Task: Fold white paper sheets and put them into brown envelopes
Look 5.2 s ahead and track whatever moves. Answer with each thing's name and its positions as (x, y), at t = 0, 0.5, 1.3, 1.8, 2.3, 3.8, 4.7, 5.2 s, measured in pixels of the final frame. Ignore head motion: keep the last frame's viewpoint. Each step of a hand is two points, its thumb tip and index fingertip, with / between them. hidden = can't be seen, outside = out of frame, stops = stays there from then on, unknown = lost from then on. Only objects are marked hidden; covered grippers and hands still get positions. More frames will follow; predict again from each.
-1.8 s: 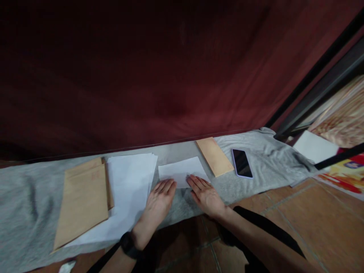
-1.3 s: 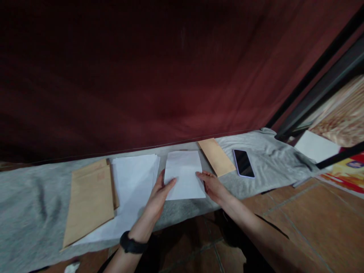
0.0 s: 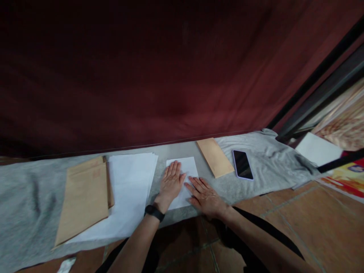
left hand: (184, 176)/(180, 165) (186, 190)/(186, 176) (177, 200)/(183, 196) (171, 188)/(173, 188) (170, 177)/(169, 181) (171, 173)/(168, 175) (189, 180)/(183, 168) (183, 179)/(176, 167)
right hand: (190, 200)/(186, 186) (196, 209)/(191, 189) (201, 197)/(195, 194) (200, 185)/(202, 192) (198, 174)/(199, 176) (183, 181)/(184, 168) (187, 180)/(184, 169) (190, 178)/(193, 166)

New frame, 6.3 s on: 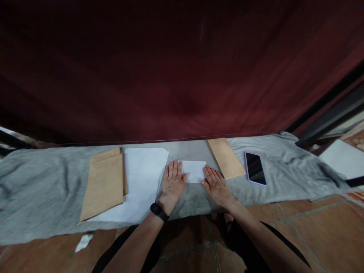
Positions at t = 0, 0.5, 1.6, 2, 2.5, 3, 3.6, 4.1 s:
left hand: (186, 175)/(180, 164) (200, 187)/(197, 172) (190, 176)/(186, 165) (190, 177)/(186, 164) (172, 161)/(177, 152) (194, 179)/(193, 167) (192, 179)/(190, 166) (191, 179)/(181, 164)
right hand: (203, 182)/(204, 169) (206, 176)/(203, 170) (201, 170)/(200, 161) (202, 167)/(201, 163) (205, 171)/(199, 170) (201, 177)/(196, 171) (195, 178)/(197, 165) (199, 180)/(203, 165)

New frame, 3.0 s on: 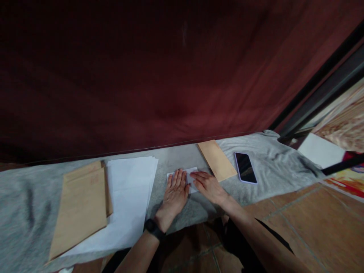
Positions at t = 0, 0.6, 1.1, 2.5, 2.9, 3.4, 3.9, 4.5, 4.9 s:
folded white paper sheet: (183, 181) (182, 182) (183, 182) (182, 182) (181, 182) (179, 162) (185, 180) stops
left hand: (187, 187)/(185, 174) (185, 186)/(182, 173) (184, 187)/(172, 172) (181, 186)/(167, 172) (179, 186)/(168, 173) (166, 173)/(166, 163) (174, 194)/(182, 191) (173, 195)/(179, 188) (190, 189)/(187, 175)
right hand: (194, 184)/(188, 178) (188, 185)/(189, 171) (192, 186)/(195, 170) (196, 179)/(191, 170) (194, 175)/(189, 168) (197, 169)/(192, 169) (197, 189)/(191, 186) (189, 189)/(187, 175) (192, 188)/(188, 175)

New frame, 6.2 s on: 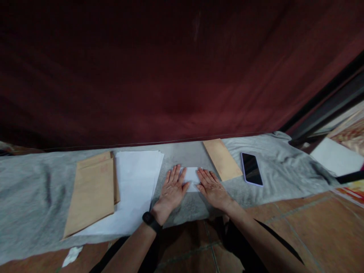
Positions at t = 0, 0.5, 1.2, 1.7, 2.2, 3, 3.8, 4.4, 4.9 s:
folded white paper sheet: (187, 179) (187, 179) (186, 179) (190, 172) (192, 171) (191, 171) (191, 172) (191, 171) (190, 169)
left hand: (188, 184)/(186, 169) (180, 182)/(172, 169) (179, 181)/(171, 169) (180, 176)/(175, 163) (191, 189)/(185, 173) (195, 205)/(190, 189) (192, 203)/(189, 186) (184, 172)/(182, 161) (189, 175)/(190, 164)
right hand: (199, 186)/(197, 172) (199, 184)/(200, 170) (199, 173)/(195, 165) (201, 172)/(202, 174) (202, 176)/(200, 176) (185, 184)/(182, 174) (190, 183)/(189, 171) (190, 183)/(190, 170) (195, 178)/(195, 167)

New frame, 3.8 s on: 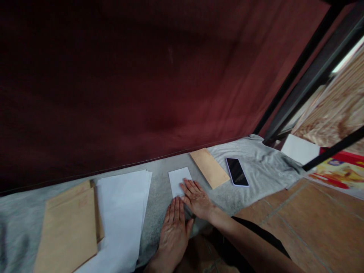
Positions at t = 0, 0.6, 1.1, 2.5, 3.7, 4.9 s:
left hand: (188, 219)/(182, 202) (175, 187)/(173, 177) (181, 190)/(181, 178) (197, 214)/(196, 201) (175, 191)/(169, 180) (167, 185)/(160, 173)
right hand: (183, 199)/(181, 186) (182, 198)/(182, 185) (187, 191)/(186, 180) (181, 182)/(183, 172) (180, 197)/(180, 181) (191, 190)/(190, 193)

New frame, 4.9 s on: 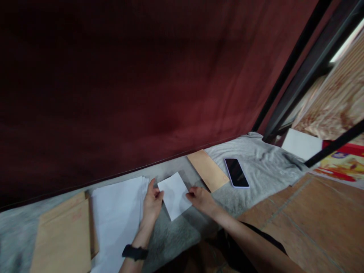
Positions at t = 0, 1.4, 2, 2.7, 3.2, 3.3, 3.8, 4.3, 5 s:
left hand: (164, 191)/(156, 179) (185, 192)/(185, 180) (182, 192)/(184, 181) (197, 224)/(196, 207) (202, 231)/(198, 208) (202, 231)/(197, 211) (203, 230)/(198, 213) (205, 237)/(200, 217) (205, 235)/(200, 212)
right hand: (189, 195)/(189, 199) (180, 221)/(181, 202) (188, 206)/(183, 198) (183, 190)/(181, 184) (180, 186)/(178, 178) (175, 193)/(172, 186) (170, 206)/(165, 199) (169, 198)/(166, 188) (180, 193)/(177, 183)

